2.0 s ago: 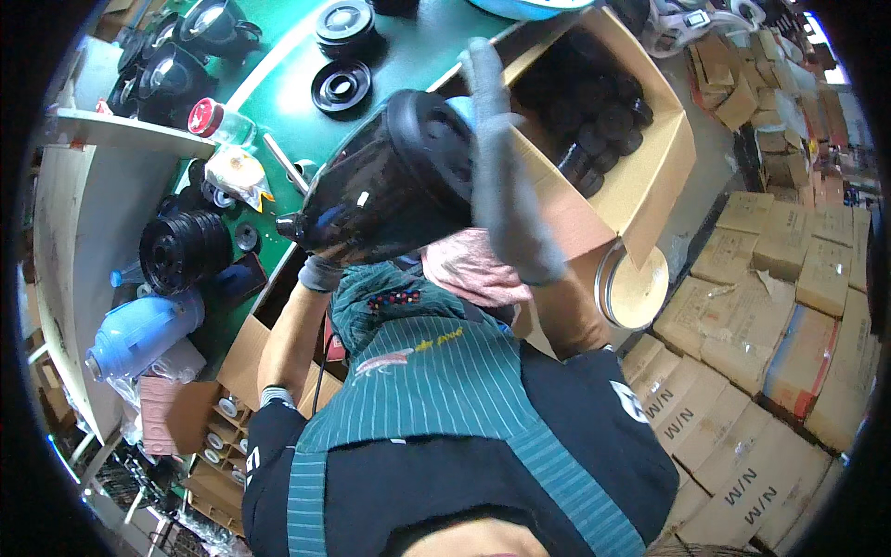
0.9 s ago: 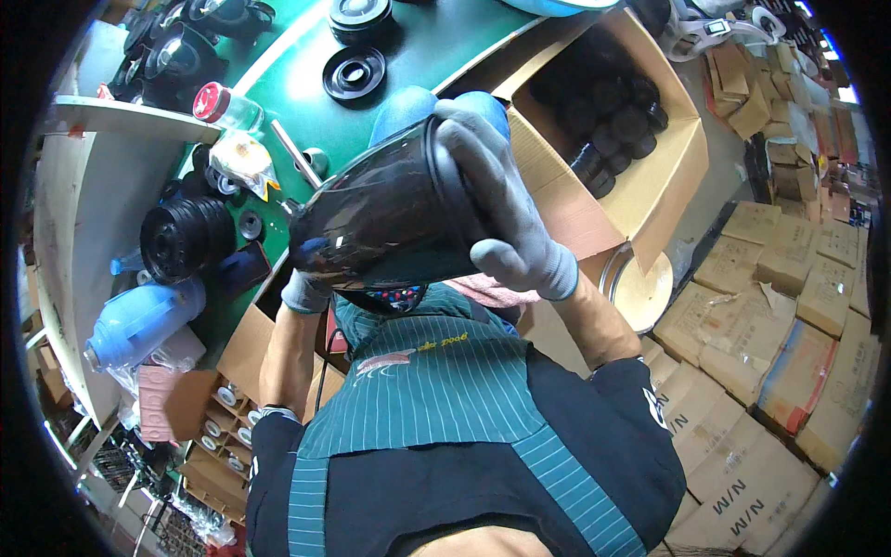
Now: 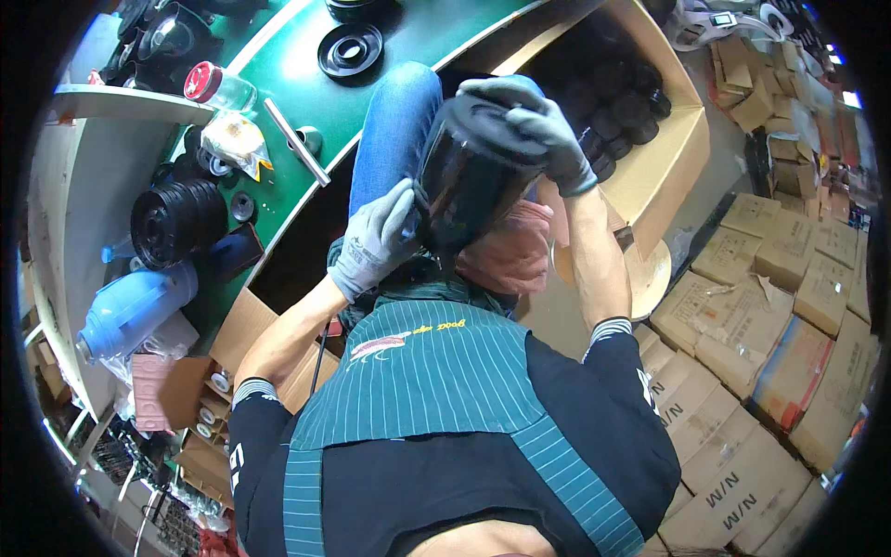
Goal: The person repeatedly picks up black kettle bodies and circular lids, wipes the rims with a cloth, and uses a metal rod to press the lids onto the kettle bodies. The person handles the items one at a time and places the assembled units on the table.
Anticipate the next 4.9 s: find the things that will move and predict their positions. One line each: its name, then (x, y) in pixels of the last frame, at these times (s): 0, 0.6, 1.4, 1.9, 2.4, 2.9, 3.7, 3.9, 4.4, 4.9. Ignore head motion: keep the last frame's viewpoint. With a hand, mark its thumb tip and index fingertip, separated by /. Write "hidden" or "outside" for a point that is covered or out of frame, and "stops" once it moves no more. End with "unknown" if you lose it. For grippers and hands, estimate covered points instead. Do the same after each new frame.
black kettle body: (468, 188) (433, 211) (437, 233) stops
round black lid: (497, 131) (439, 161) (456, 185) (456, 185) (439, 194) (440, 199) (429, 188) stops
metal T-handle rod tool: (298, 141) (293, 139) (454, 114) (451, 133) (443, 165) (466, 170) (433, 179) (461, 172) (447, 158) (297, 120)
left hand: (410, 235)/(411, 187) (315, 142)/(269, 126) (424, 213)/(433, 118) (440, 215)/(433, 140) (370, 137)/(402, 128) (509, 131)/(523, 134) (422, 81)/(433, 66) (465, 185)/(425, 172) (442, 99)/(448, 121) (305, 133)/(278, 120)
right hand: (514, 113)/(478, 85) (484, 116)/(460, 99) (467, 87)/(432, 69) (420, 90)/(383, 85) (513, 145)/(501, 161) (444, 323)/(461, 300) (536, 75)/(463, 69) (514, 81)/(461, 59) (440, 197)/(471, 144) (548, 162)/(526, 133)

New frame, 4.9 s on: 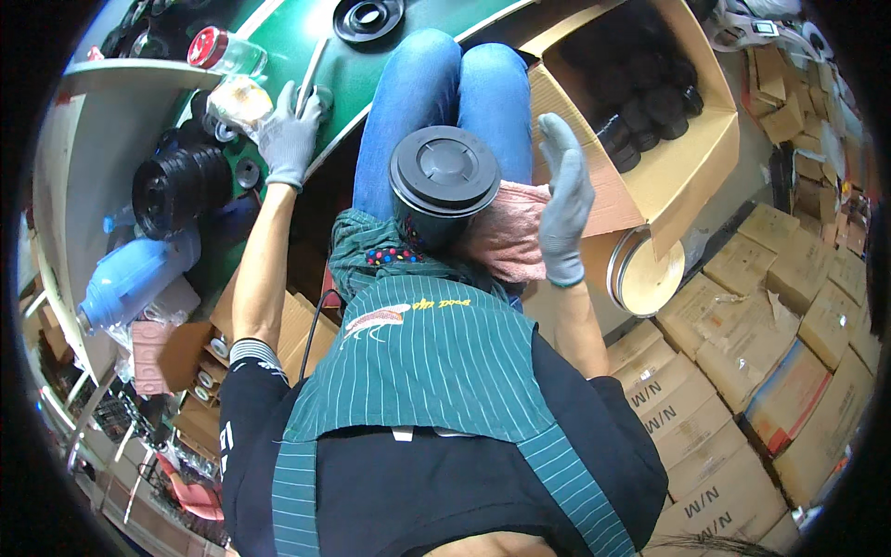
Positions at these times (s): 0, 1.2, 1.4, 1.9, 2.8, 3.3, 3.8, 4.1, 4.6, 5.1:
black kettle body: (437, 223) (437, 223) (437, 223) (432, 222) (464, 175) (441, 170) (412, 265) (369, 146) (347, 148) (351, 145)
round black lid: (444, 170) (444, 170) (444, 170) (429, 168) (574, 161) (488, 168) (415, 301) (439, 128) (396, 136) outside
left hand: (318, 97)/(290, 82) (372, 192)/(395, 165) (512, 420)/(530, 401) (503, 419)/(548, 400) (426, 272)/(365, 161) (407, 135)/(449, 127) (449, 206)/(478, 225) (321, 123)/(354, 109) (343, 113)/(384, 116) (338, 125)/(364, 113)
right hand: (575, 154)/(555, 119) (577, 145)/(537, 114) (555, 139)/(512, 108) (408, 205)/(419, 112) (582, 137)/(551, 109) (467, 244)/(461, 124) (434, 385)/(370, 380) (423, 226)/(384, 60) (411, 231)/(347, 207) outside

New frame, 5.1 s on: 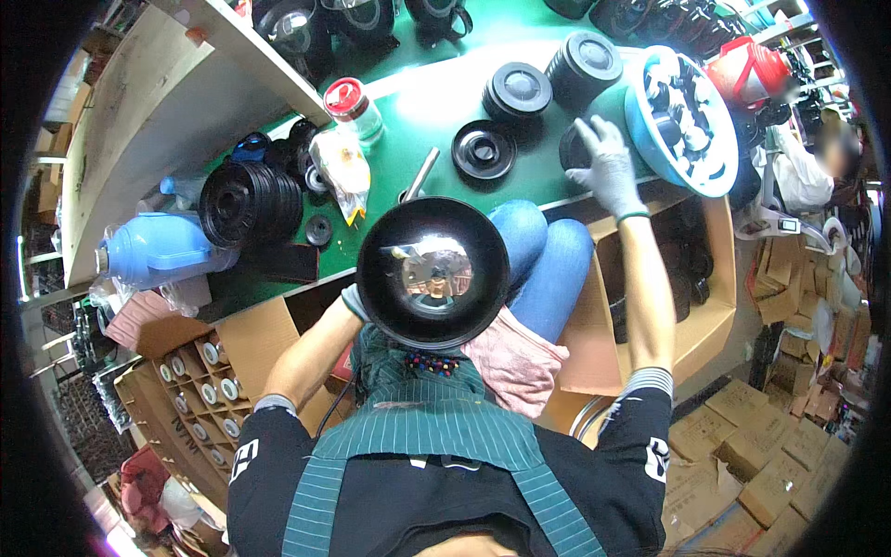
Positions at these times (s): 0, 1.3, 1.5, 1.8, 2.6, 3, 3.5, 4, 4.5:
black kettle body: (433, 274) (445, 415) (442, 406) (442, 406) (418, 395) (418, 384) (470, 354) (592, 349) (558, 350)
silver glass flask liner: (433, 273) (569, 216) (469, 308) (453, 332) (185, 384) hidden hidden hidden hidden
left hand: (424, 246)/(448, 245) (431, 385)/(406, 341) (398, 372)/(340, 327) (419, 380)/(403, 353) (184, 402)/(185, 406) (202, 356)/(199, 355) (464, 487)/(466, 479) (601, 511)/(605, 489) (551, 372)/(584, 306)
right hand: (577, 176)/(579, 122) (600, 238)/(557, 210) (502, 301)/(477, 269) (511, 282)/(454, 275) (463, 342)/(452, 293) (468, 400)/(473, 320) (492, 399)/(483, 317) (575, 345)/(514, 316) (589, 349)/(543, 332)

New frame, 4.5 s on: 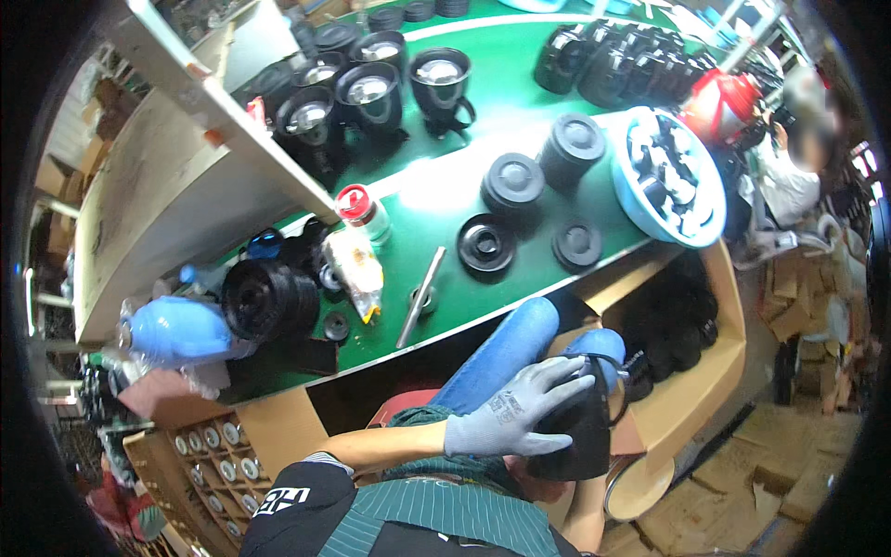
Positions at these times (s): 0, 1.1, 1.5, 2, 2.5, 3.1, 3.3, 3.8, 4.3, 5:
black kettle body: (571, 421) (516, 380) (498, 382) (253, 446) (225, 473) (217, 472) stops
black kettle body: (441, 86) (441, 86) (441, 86) (441, 86) (441, 86) (434, 81) (434, 89) (528, 296) (507, 393) (438, 372)
left hand: (565, 442)/(590, 379) (434, 365)/(443, 350) (433, 383)/(448, 359) (261, 460)/(261, 436) (249, 426)/(238, 419) (421, 110)/(424, 76) (427, 107)/(429, 90) (499, 357)/(523, 342) (463, 393)/(477, 368) (431, 389)/(427, 352)
right hand: (603, 413)/(557, 404) (572, 396)/(515, 399) (570, 389)/(516, 387) (572, 376)/(523, 379) (569, 387)/(520, 389) (587, 395)/(535, 397) (586, 393)/(535, 392) (534, 363)/(538, 330) (546, 455)/(568, 441) (486, 201)/(528, 157)

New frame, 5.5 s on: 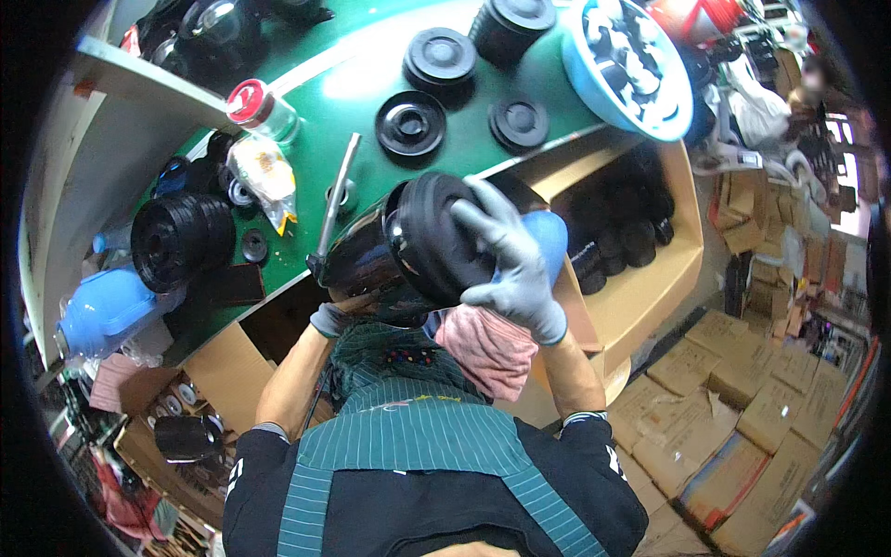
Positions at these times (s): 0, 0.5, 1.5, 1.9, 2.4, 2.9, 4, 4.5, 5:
metal T-handle rod tool: (338, 194) (338, 194) (338, 194) (338, 194) (338, 194) (338, 194) (342, 176) (514, 330) (496, 344)
black kettle body: (373, 253) (424, 292) (444, 298) (451, 337) (464, 333) (450, 338) (471, 364) (458, 386) (458, 386)
round black lid: (445, 237) (523, 316) (545, 303) (535, 348) (545, 337) (537, 347) (497, 332) (505, 353) (472, 355)
left hand: (384, 291)/(382, 243) (386, 302)/(412, 270) (386, 285)/(400, 249) (391, 322)/(425, 304) (394, 307)/(410, 274) (391, 310)/(415, 280) (342, 186)/(325, 156) (487, 345)/(513, 299) (522, 243)/(545, 236)
right hand: (459, 287)/(465, 196) (509, 382)/(518, 283) (549, 376)/(556, 279) (526, 292)/(496, 282) (559, 324)/(528, 276) (552, 308)/(500, 289) (540, 287)/(519, 247) (558, 268)/(537, 257) (478, 433)/(481, 427)

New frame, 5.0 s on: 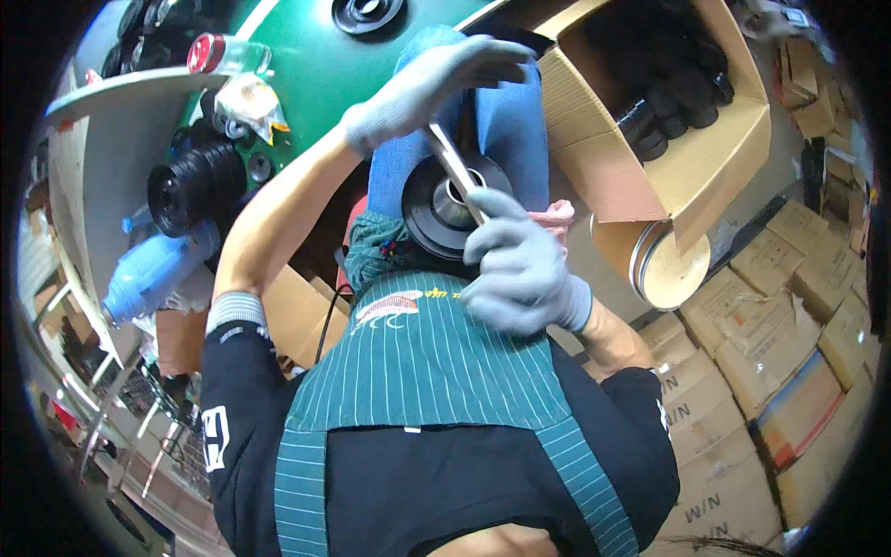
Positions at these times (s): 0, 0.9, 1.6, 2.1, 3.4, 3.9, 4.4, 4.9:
metal T-handle rod tool: (457, 174) (489, 184) (474, 186) (449, 111) (311, 76) (311, 76) (311, 76) hidden
round black lid: (455, 205) (496, 202) (461, 213) (458, 198) hidden hidden hidden hidden
left hand: (487, 60)/(528, 54) (493, 186)/(437, 180) (448, 146)/(422, 148) (393, 106)/(393, 119) unknown
right hand: (475, 309)/(481, 300) (535, 27)/(443, 18) (532, 219)/(525, 228) (492, 235)/(522, 153) (544, 73)/(478, 66) unknown

